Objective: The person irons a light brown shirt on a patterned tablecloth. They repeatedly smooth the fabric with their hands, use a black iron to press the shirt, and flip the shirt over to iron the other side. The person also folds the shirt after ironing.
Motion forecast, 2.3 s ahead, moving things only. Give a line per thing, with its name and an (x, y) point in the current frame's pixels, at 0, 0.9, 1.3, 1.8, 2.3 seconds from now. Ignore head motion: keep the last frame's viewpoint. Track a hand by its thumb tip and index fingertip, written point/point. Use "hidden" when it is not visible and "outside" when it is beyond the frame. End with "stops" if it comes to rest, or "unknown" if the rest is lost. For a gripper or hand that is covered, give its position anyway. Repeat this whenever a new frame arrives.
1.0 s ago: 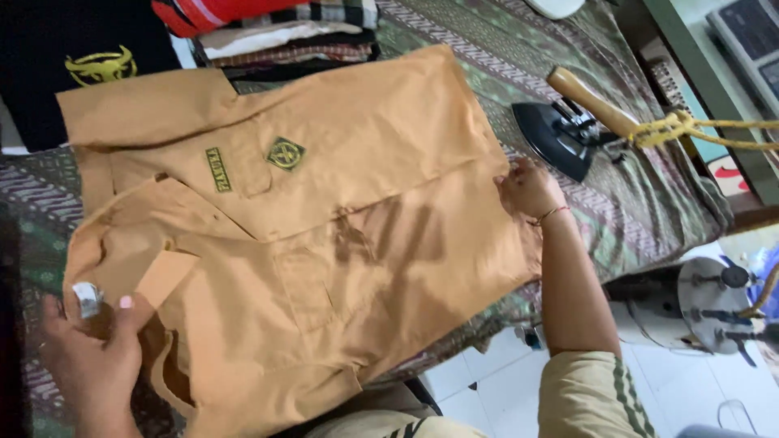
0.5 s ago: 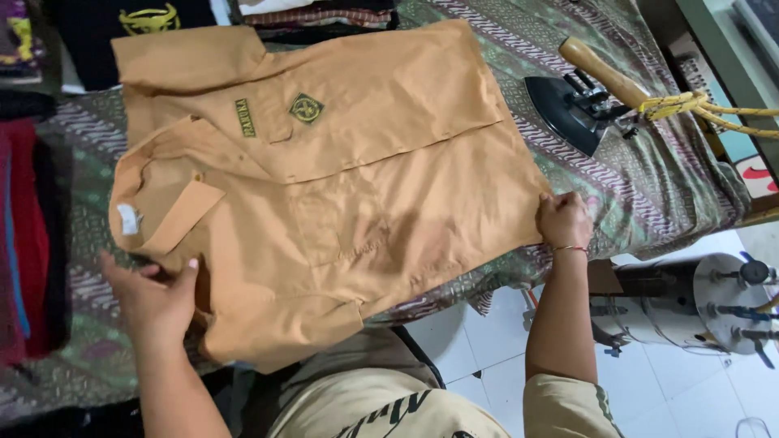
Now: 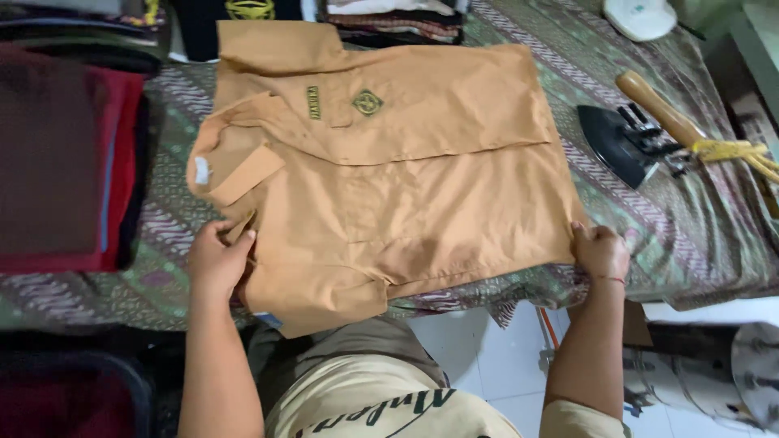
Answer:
light brown shirt: (383, 168) (402, 162) (397, 162) (391, 161) (395, 172)
left hand: (253, 234)/(231, 229) (252, 195)/(205, 171) (210, 188)/(180, 178) (230, 213)/(185, 195) (223, 211)/(186, 183)
right hand: (579, 224)/(591, 240) (589, 219)/(602, 235) (582, 219)/(601, 230) (589, 216)/(601, 226) (603, 237)/(619, 242)

